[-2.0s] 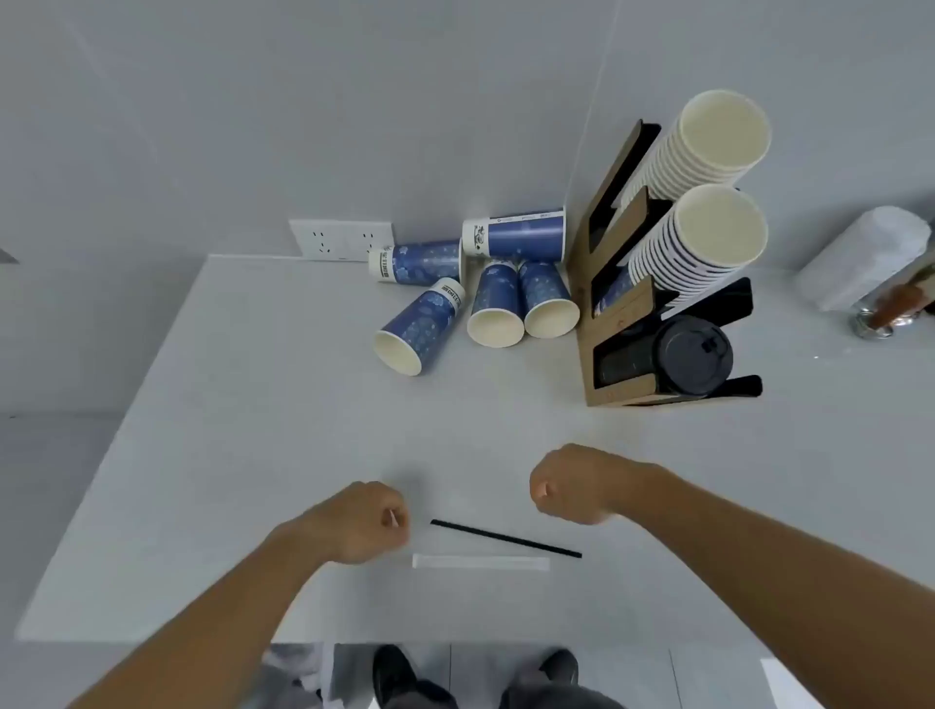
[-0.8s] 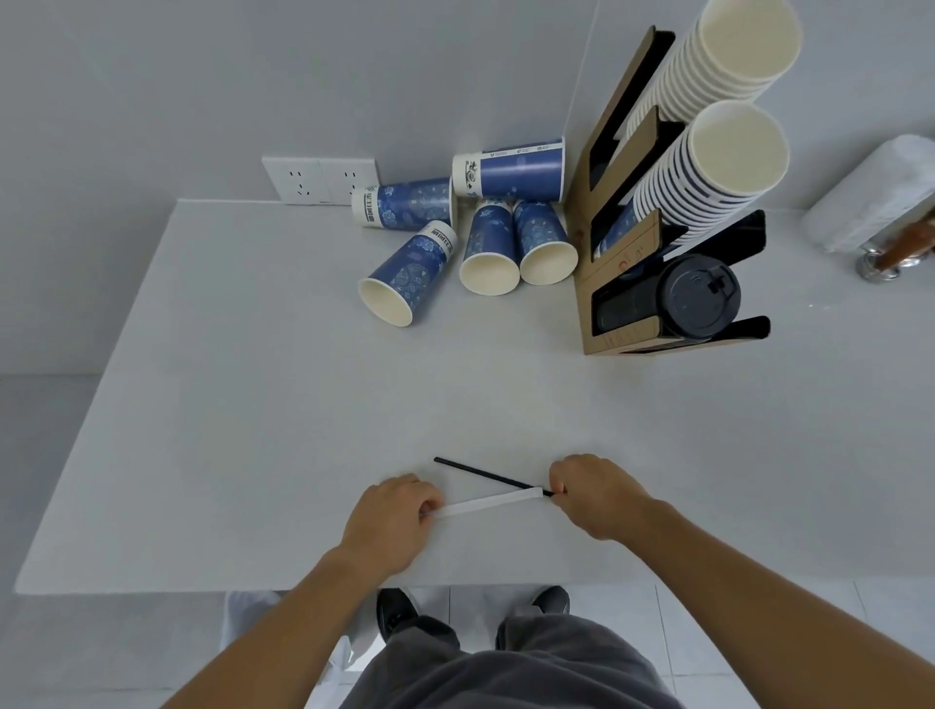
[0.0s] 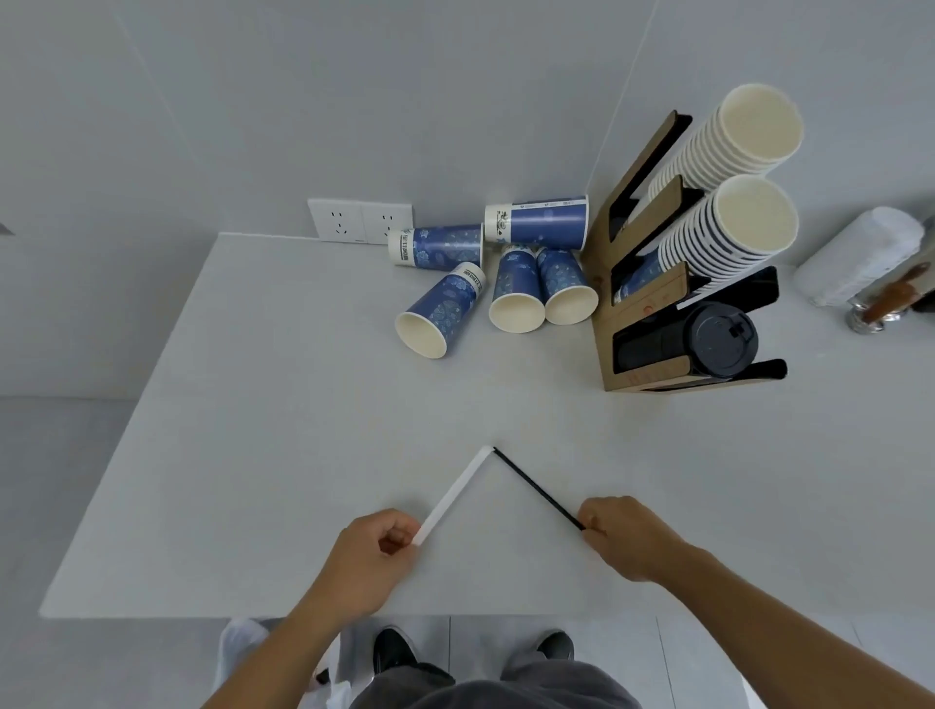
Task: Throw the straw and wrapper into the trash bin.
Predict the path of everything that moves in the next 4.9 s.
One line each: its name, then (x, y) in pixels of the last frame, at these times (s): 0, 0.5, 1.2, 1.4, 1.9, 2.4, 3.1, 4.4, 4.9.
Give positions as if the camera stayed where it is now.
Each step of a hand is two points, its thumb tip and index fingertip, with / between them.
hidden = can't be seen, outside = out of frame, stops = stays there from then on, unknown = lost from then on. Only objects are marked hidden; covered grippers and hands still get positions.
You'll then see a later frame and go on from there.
black straw: (541, 490) (519, 473) (489, 520) (459, 552) (305, 681) outside (288, 704) (314, 680) (311, 682)
white paper straw wrapper: (451, 497) (340, 502) (313, 675) outside outside outside outside outside outside
left hand: (412, 553)/(423, 547) (317, 571)/(316, 569) outside outside outside outside outside outside outside
right hand: (593, 528)/(593, 542) (524, 543)/(513, 539) (505, 606)/(499, 593) (481, 644)/(475, 628) outside outside outside (315, 698)/(304, 695) (307, 682)/(305, 696)

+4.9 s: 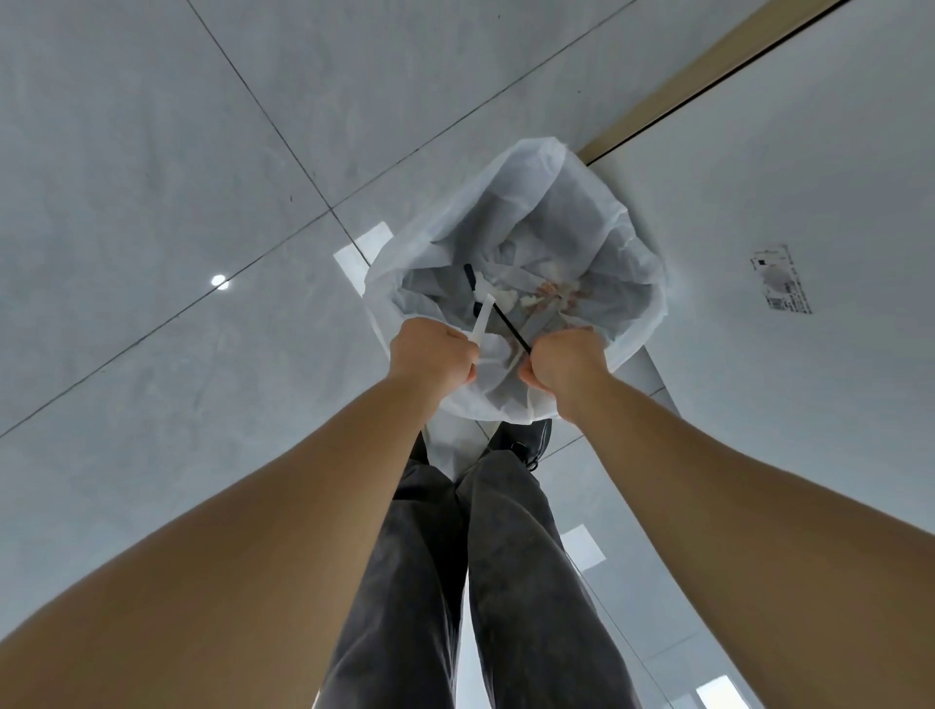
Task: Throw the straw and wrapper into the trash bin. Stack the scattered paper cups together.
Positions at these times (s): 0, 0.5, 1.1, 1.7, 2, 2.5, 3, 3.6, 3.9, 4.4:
left hand: (455, 363)/(456, 365) (453, 342)/(457, 344) (403, 382)/(410, 393) unknown
right hand: (540, 346)/(535, 365) (543, 344)/(540, 341) (611, 374)/(583, 375) unknown

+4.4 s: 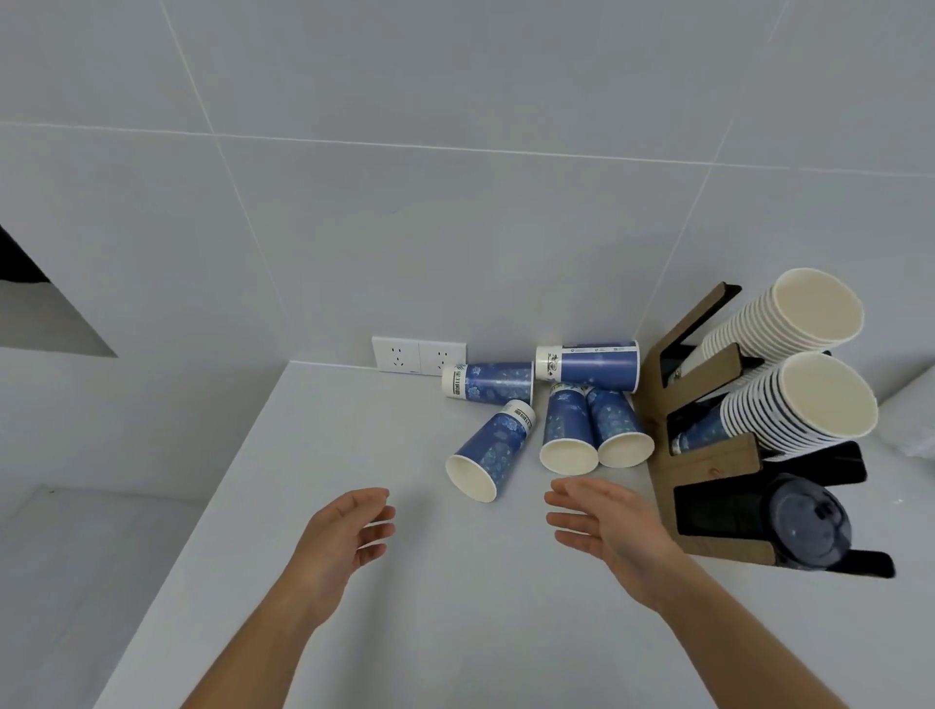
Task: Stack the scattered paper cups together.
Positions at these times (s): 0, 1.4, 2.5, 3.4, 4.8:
blue paper cup: (491, 452) (495, 463) (506, 509) (512, 513) (512, 520)
left hand: (383, 500)/(393, 499) (466, 443)/(477, 444) (467, 469)/(482, 489) (474, 474)/(482, 504) (534, 355)/(541, 357)
right hand: (565, 485)/(552, 487) (514, 459)/(507, 446) (542, 494)/(526, 494) (552, 495)/(537, 494) (618, 372)/(620, 372)

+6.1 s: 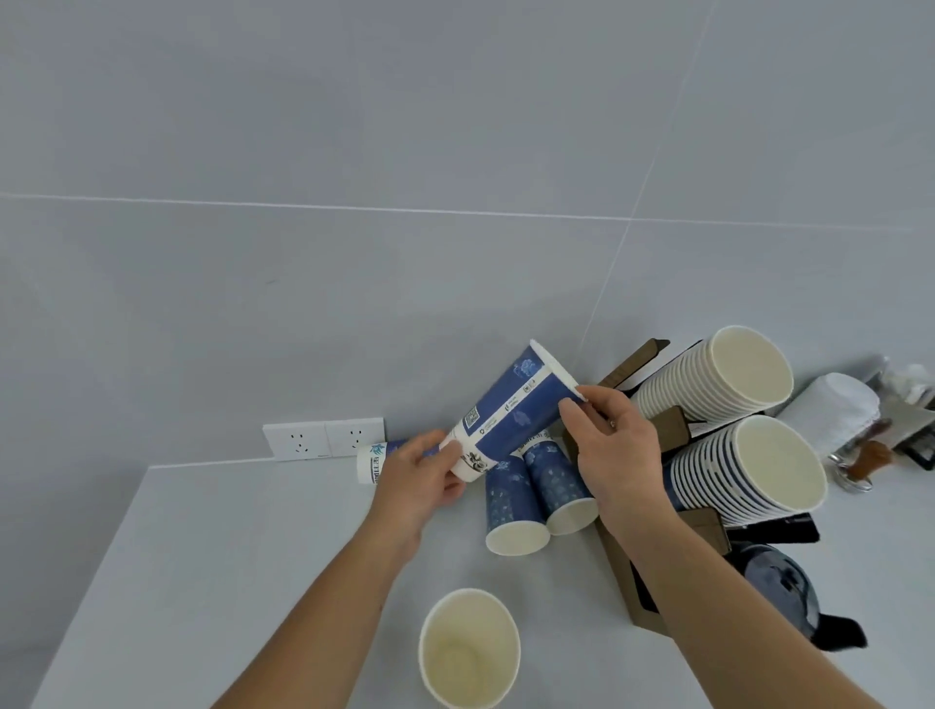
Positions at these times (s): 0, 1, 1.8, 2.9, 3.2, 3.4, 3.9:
blue paper cup with white stripe: (513, 411) (504, 528) (474, 659) (473, 647) (474, 641) stops
left hand: (459, 445)/(463, 433) (421, 469)/(458, 462) (415, 613)/(421, 589) (433, 653)/(435, 620) (432, 653)/(435, 627) (433, 652)/(438, 628) (382, 615)/(392, 610)
right hand: (569, 400)/(571, 386) (498, 526)/(550, 404) (536, 600)/(511, 561) (522, 626)/(499, 597) (523, 626)/(496, 599) (523, 628)/(497, 599) (527, 565)/(512, 543)

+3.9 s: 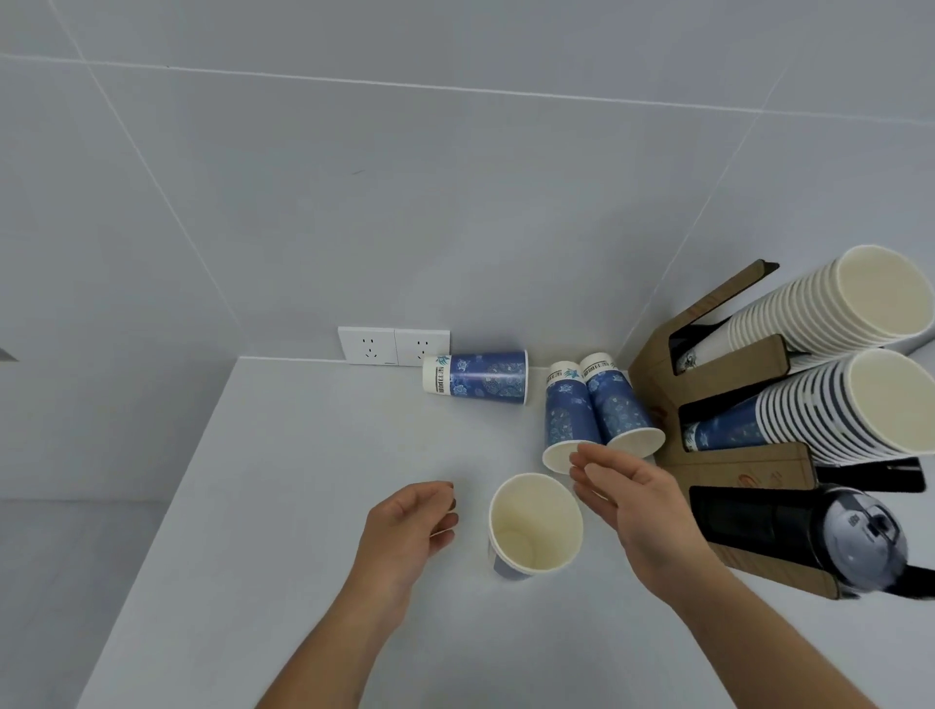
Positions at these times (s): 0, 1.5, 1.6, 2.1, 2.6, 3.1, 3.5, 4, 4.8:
blue paper cup: (478, 376) (468, 368) (467, 365) (487, 347) (538, 326) (584, 390) (566, 471) (548, 509) (533, 536)
left hand: (447, 496)/(457, 494) (427, 386)/(431, 381) (423, 388)/(427, 389) (426, 400)/(442, 419) (490, 431)/(495, 432) (463, 437)/(463, 437) (496, 418)/(522, 409) (504, 489)/(520, 478) (498, 531)/(508, 506)
right hand: (588, 472)/(576, 450) (522, 378)/(508, 379) (523, 372)/(511, 367) (526, 356)/(541, 321) (555, 298)/(622, 234) (577, 403)/(643, 288) (548, 502)/(598, 382) (528, 554)/(573, 452) (572, 531)/(552, 493)

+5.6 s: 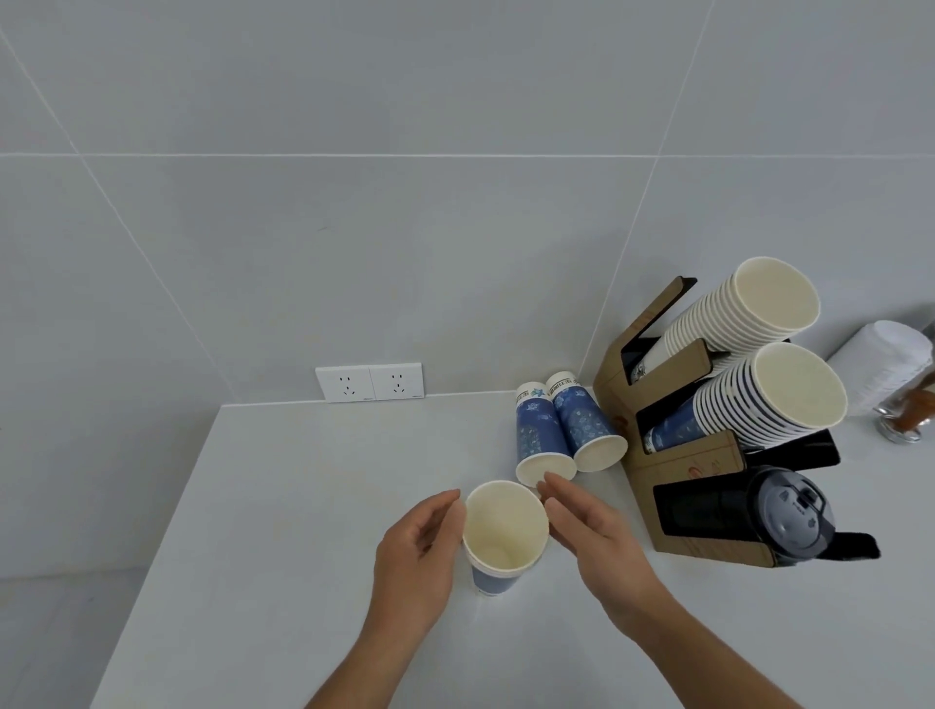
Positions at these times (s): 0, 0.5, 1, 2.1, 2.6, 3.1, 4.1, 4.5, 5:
blue paper cup: (542, 434) (542, 434) (536, 425) (525, 369) (531, 374) (522, 460) (500, 528) stops
left hand: (458, 507)/(467, 496) (487, 447)/(492, 450) (511, 471)/(533, 458) (480, 377)/(490, 343) (471, 348)/(484, 300) (459, 419)/(477, 382) (466, 515)/(482, 491) (459, 513)/(476, 494) (463, 445)/(480, 448)
right hand: (546, 506)/(540, 475) (579, 474)/(582, 464) (565, 469)/(560, 458) (572, 384)/(563, 366) (617, 364)/(588, 338) (589, 422)/(565, 407) (541, 509)/(521, 494) (544, 513)/(520, 494) (580, 449)/(580, 437)

